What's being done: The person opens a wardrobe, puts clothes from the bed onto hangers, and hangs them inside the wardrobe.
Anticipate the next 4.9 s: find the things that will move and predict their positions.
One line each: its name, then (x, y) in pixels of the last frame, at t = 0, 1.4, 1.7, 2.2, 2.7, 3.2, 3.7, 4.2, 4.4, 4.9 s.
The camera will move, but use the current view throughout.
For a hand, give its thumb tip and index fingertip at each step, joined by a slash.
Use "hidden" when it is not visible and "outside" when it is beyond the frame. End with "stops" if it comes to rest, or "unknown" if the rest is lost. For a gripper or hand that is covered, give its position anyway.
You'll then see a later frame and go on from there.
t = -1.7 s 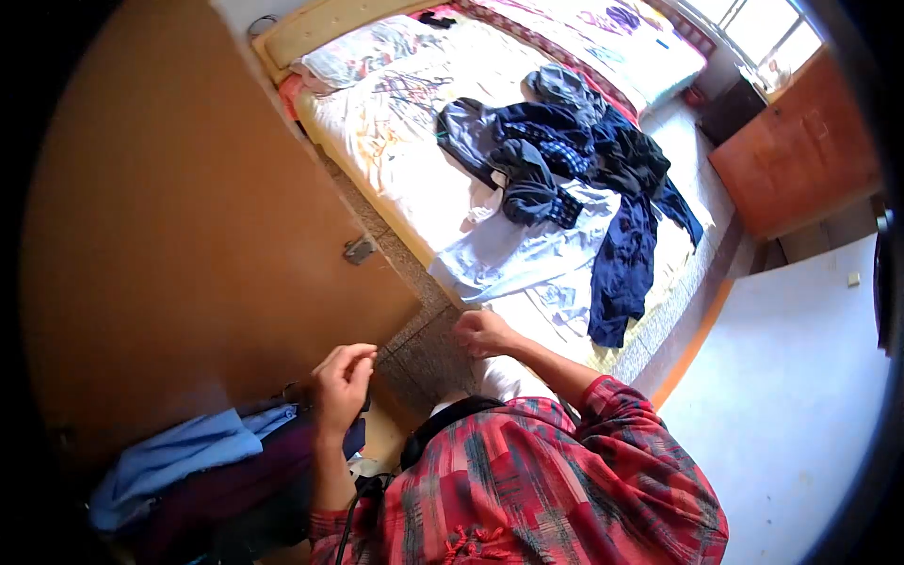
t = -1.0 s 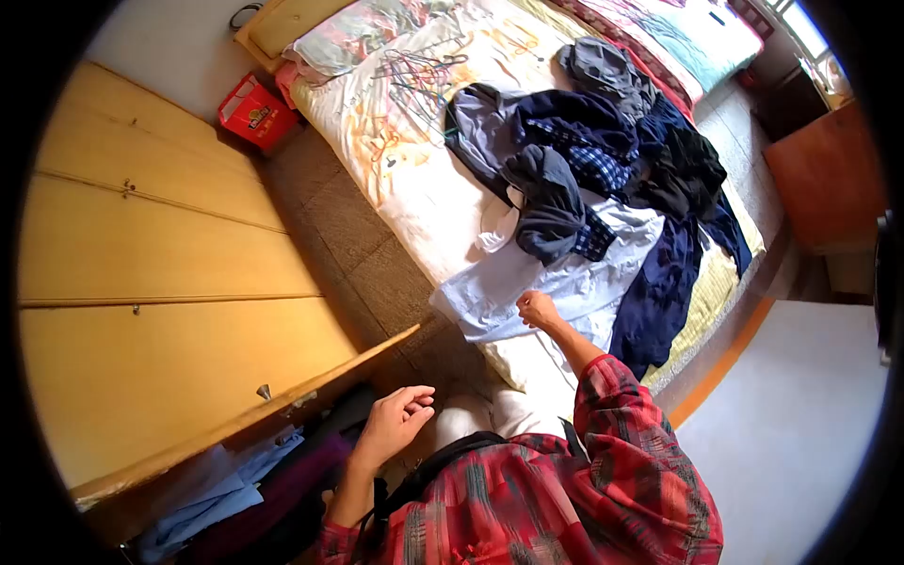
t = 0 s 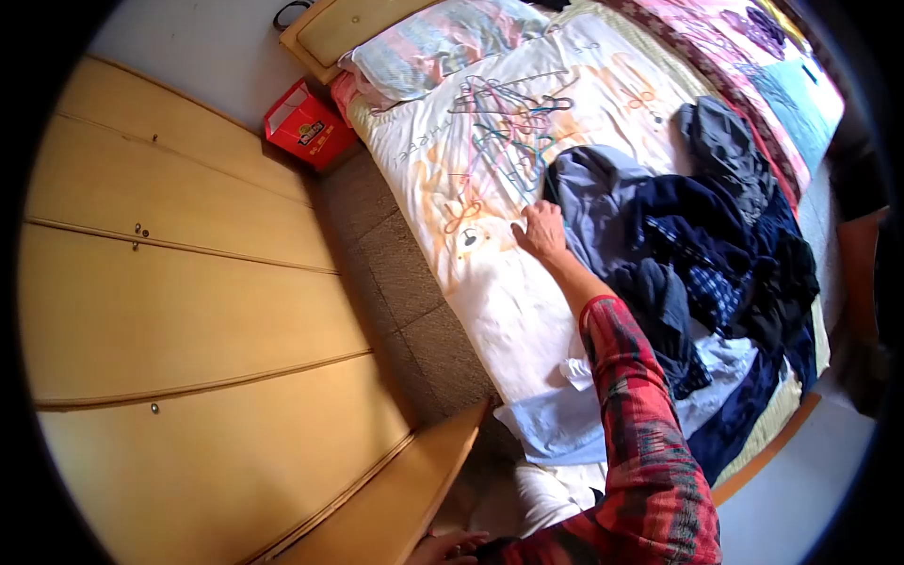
pink clothes hanger: (506, 141) (541, 285) (574, 480) outside outside (778, 462) (696, 405) (750, 474) (778, 538) hidden
dark gray striped trousers: (657, 318) (657, 318) (657, 318) (657, 318) (657, 318) (657, 318) (648, 328) (692, 420) (725, 499) hidden
left hand: (475, 560)/(483, 534) outside/(481, 548) outside outside outside outside outside outside outside outside
right hand: (514, 227)/(526, 214) (577, 324)/(580, 326) (592, 494)/(595, 498) outside outside (763, 441)/(756, 436) (668, 371)/(673, 374) (736, 476)/(737, 465) (767, 543)/(766, 535) unknown

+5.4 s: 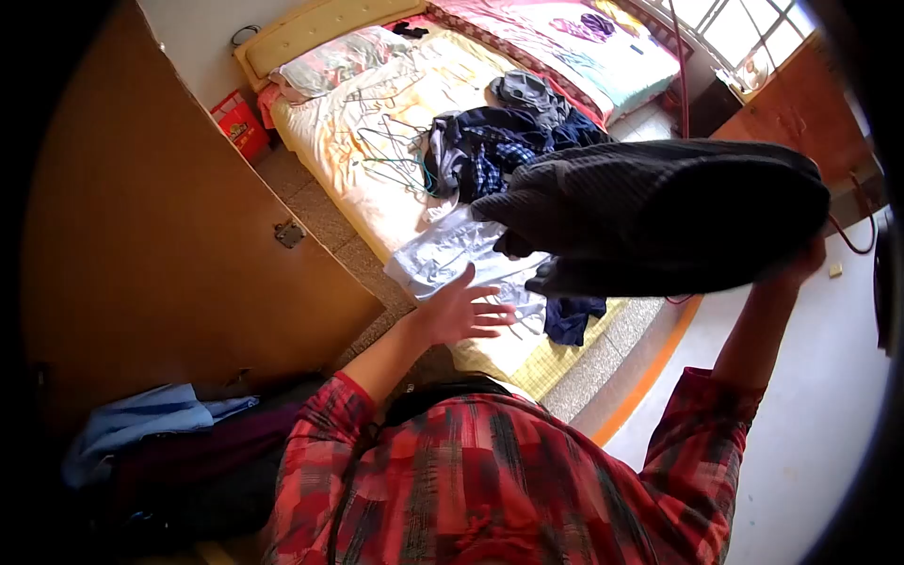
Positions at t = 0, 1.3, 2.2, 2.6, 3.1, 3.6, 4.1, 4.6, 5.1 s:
pink clothes hanger: (692, 120) (549, 229) (613, 238) (620, 245) (640, 211) (615, 265) (606, 249) (575, 191) (492, 209)
dark gray striped trousers: (657, 219) (467, 281) (522, 278) (483, 293) (450, 296) (470, 292) (482, 313) (426, 307) (467, 291)
left hand: (470, 264)/(503, 291) (505, 249)/(500, 250) (482, 303)/(477, 290) (422, 284)/(450, 263) (420, 237)/(435, 223) (459, 247)/(470, 232) (525, 252)/(515, 259) (492, 227)/(489, 218) (397, 254)/(400, 245)
right hand: (794, 201)/(784, 173) (515, 267)/(538, 260) (601, 204)/(620, 223) (594, 229)/(605, 240) (684, 263)/(682, 244) (664, 266)/(661, 264) (604, 243)/(605, 238) (481, 310)/(486, 287) (578, 225)/(561, 222)

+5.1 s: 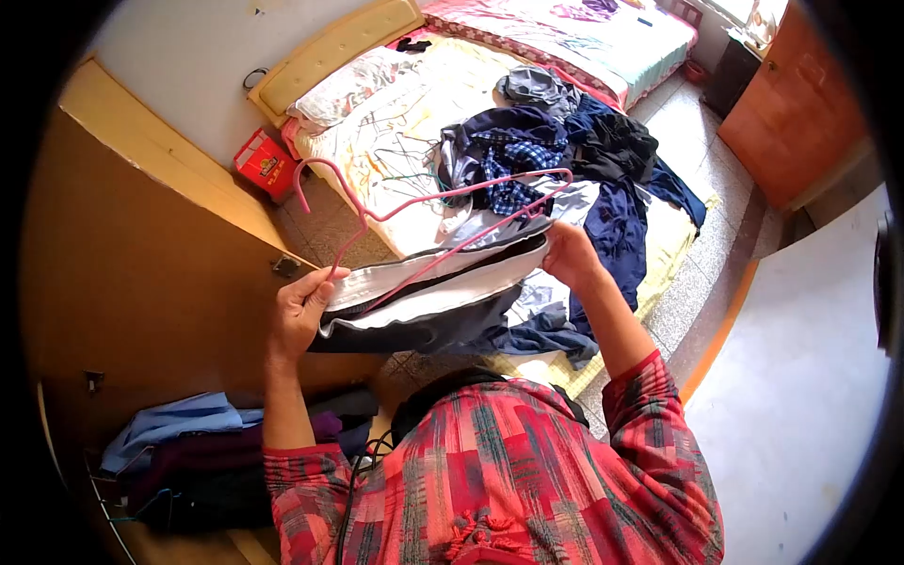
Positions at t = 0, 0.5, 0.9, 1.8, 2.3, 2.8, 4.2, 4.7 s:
pink clothes hanger: (424, 226) (438, 226) (471, 245) (171, 333) (133, 462) (163, 532) (138, 533) (139, 523)
dark gray striped trousers: (438, 304) (469, 292) (482, 286) (395, 313) (319, 383) (292, 474) (230, 486) (238, 497)
left hand: (331, 281)/(342, 272) (349, 290)/(358, 282) (367, 298)/(373, 288) (190, 367)/(171, 352) (192, 552)/(176, 560) outside (252, 547)/(248, 543) (229, 520)/(226, 514)
right hand: (546, 223)/(526, 223) (562, 208)/(553, 209) (584, 188)/(580, 187) (386, 210)/(373, 185) (221, 355)/(205, 335) (175, 482)/(171, 476) (156, 501)/(144, 496) (233, 398)/(228, 398)

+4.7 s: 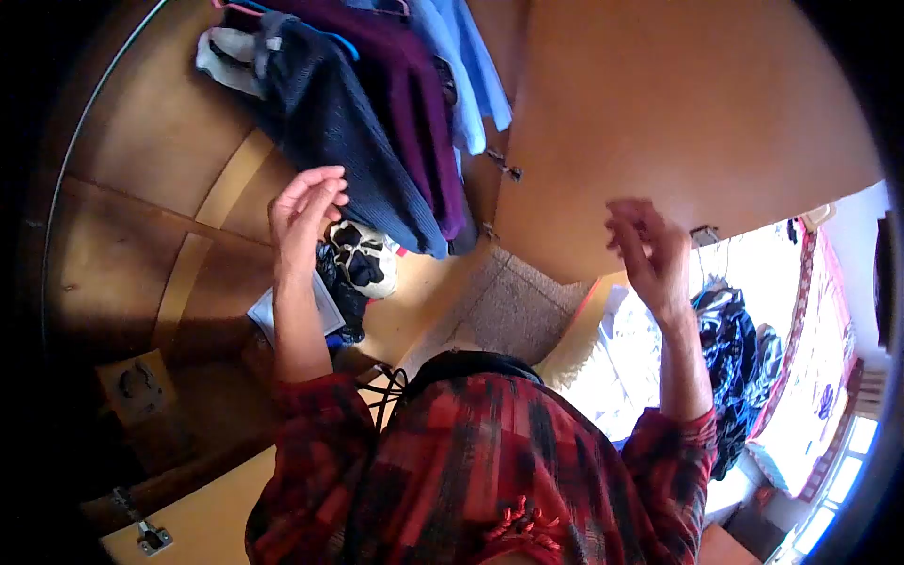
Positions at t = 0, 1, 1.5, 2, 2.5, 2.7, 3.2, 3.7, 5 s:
teal blue clothes hanger: hidden (710, 255) (710, 255) (710, 255) (708, 259) (713, 267) (716, 327) (651, 386) (655, 385)
left hand: (334, 182)/(339, 171) (617, 332)/(625, 326) (653, 328)/(653, 323) (647, 330)/(643, 325) (653, 327)/(648, 324) (665, 325)/(661, 321) (686, 326)/(689, 323) (675, 398)/(683, 397) (650, 382)/(652, 383)
right hand: (618, 225)/(612, 211) (612, 378)/(609, 379) (687, 326)/(684, 324) (703, 290)/(701, 290) (706, 293)/(705, 294) (714, 298)/(711, 299) (696, 366)/(692, 371) (621, 445)/(615, 452) (726, 386)/(723, 385)

